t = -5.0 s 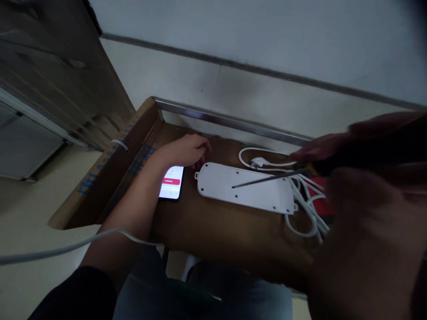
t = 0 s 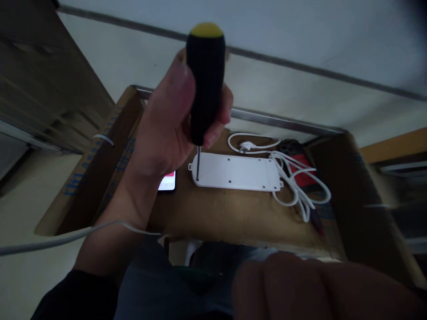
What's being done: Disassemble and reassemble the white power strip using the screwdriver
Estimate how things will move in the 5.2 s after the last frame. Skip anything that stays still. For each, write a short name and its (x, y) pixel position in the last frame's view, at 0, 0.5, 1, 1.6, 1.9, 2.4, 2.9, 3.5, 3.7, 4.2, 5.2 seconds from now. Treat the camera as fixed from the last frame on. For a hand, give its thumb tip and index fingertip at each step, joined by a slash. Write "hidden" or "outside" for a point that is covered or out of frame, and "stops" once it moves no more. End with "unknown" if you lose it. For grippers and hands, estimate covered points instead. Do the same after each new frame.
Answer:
black and yellow screwdriver: (203, 107) (229, 119) (227, 137) (227, 126) (245, 161) hidden outside (369, 75) (385, 116) (402, 132) (395, 143)
white power strip: (236, 172) (236, 172) (236, 172) (228, 174) (231, 178) (233, 192) (238, 194) (239, 194) (239, 194) (234, 186) (225, 171)
left hand: (212, 68)/(222, 64) (261, 166)/(230, 101) (256, 160)/(221, 135) (221, 189)/(199, 150) (216, 198)/(199, 159) (213, 215)/(199, 175) (216, 212)/(201, 175) (217, 210)/(208, 177) (219, 213)/(208, 176) (207, 199)/(208, 181) (259, 196)/(270, 163)

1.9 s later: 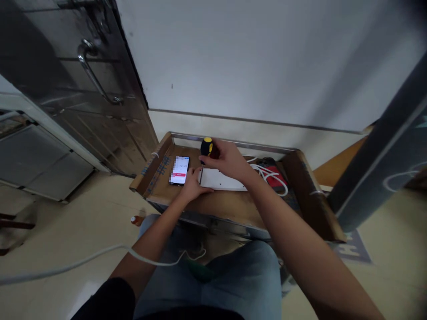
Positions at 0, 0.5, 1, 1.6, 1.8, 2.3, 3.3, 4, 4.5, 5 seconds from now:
black and yellow screwdriver: (206, 152) (208, 153) (252, 125) (252, 127) (265, 139) (275, 145) (282, 150) (276, 151) (272, 152) (269, 151)
left hand: (213, 192)/(203, 168) (210, 200)/(202, 176) (211, 196)/(202, 173) (211, 195)/(206, 173) (213, 196)/(206, 173) (206, 188)/(206, 177) (242, 191)/(248, 170) (244, 189)/(246, 166) stops
right hand: (198, 159)/(205, 154) (198, 160)/(206, 157) (273, 103)/(263, 118) (281, 112)/(269, 128) (289, 124)/(275, 136) (268, 137)/(272, 139) (275, 146)/(277, 146) unknown

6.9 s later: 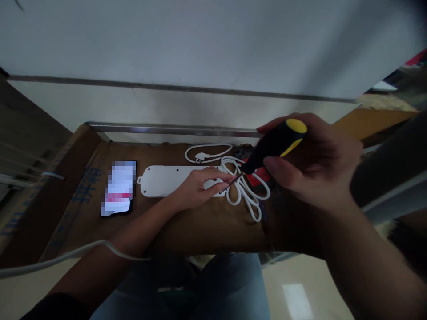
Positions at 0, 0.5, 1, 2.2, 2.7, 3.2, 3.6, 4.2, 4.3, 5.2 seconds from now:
black and yellow screwdriver: (264, 153) (272, 155) (262, 159) (274, 158) (271, 152) (265, 150) (272, 157) (279, 154) (278, 153) (273, 155)
left hand: (229, 186)/(234, 182) (231, 188)/(235, 187) (235, 193)/(228, 187) (234, 189)/(233, 187) (234, 190)/(233, 188) (231, 189)/(233, 187) (233, 190)/(231, 186) (233, 188)/(233, 184) (230, 183)/(233, 180) (232, 190)/(235, 190)
right hand: (257, 165)/(261, 131) (246, 173)/(255, 125) (244, 184)/(267, 137) (244, 174)/(256, 133) (243, 174)/(272, 115) (261, 159)/(271, 111) (247, 165)/(264, 123) (255, 154)/(266, 151) (261, 147)/(268, 148) (249, 168)/(264, 148)

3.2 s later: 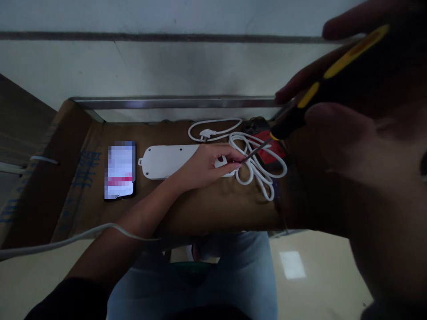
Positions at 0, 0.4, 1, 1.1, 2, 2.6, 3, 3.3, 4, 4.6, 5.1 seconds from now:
black and yellow screwdriver: (307, 100) (314, 111) (325, 106) (322, 107) (318, 107) (307, 98) (307, 100) (315, 102) (314, 105) (269, 122) (293, 105)
left hand: (243, 166)/(245, 164) (245, 167)/(243, 163) (246, 165)/(245, 160) (242, 159)/(245, 156) (245, 166)/(247, 167) (247, 167)/(236, 165) (245, 165)/(247, 165) (247, 167)/(241, 164) (248, 169)/(244, 166) (246, 167)/(232, 167) (246, 167)/(247, 164)
right hand: (302, 112)/(329, 24) (274, 128)/(306, 58) (289, 110)/(299, 109) (298, 98)/(302, 105) (278, 131)/(301, 100) (261, 143)/(287, 99) (280, 138)/(281, 112) (261, 146)/(292, 81) (255, 151)/(283, 113) (226, 175)/(242, 118) (247, 148)/(267, 121)

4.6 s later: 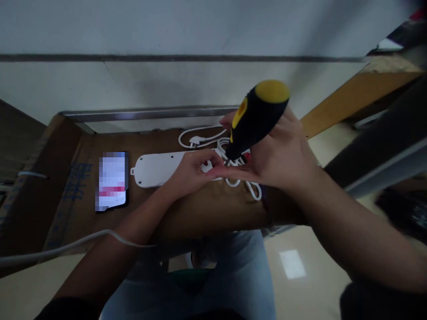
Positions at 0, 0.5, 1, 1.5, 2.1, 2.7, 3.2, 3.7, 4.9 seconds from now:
black and yellow screwdriver: (244, 132) (260, 118) (275, 122) (273, 121) (275, 125) (271, 126) (264, 123) (271, 123) (262, 117)
left hand: (231, 171)/(220, 172) (232, 171)/(233, 168) (220, 181)/(225, 161) stops
right hand: (212, 179)/(222, 128) (228, 155)/(242, 130) (245, 145)/(237, 129) (248, 125)/(246, 128) (259, 126)/(253, 129) (252, 136)/(261, 135) (242, 142)/(255, 128) (252, 124)/(249, 115) (261, 112)/(259, 79)

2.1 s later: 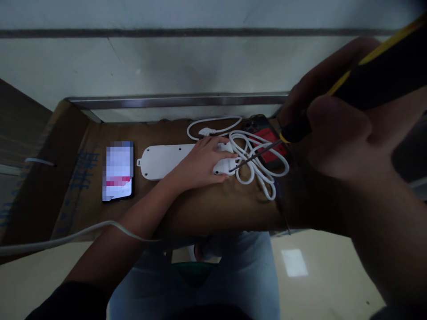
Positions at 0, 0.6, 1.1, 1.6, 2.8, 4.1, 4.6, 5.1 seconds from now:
black and yellow screwdriver: (320, 108) (314, 110) (304, 105) (312, 106) (300, 98) hidden hidden (297, 101)
left hand: (228, 176)/(237, 159) (226, 176)/(237, 159) (225, 176)/(236, 159) (228, 177)/(237, 158) (228, 176)/(236, 158) (230, 177)/(235, 162) (231, 175)/(228, 178) (234, 210)/(225, 207)
right hand: (304, 107)/(282, 115) (285, 123)/(293, 123) (269, 131)/(288, 113) (287, 107)/(280, 97) (304, 89)/(303, 44) unknown

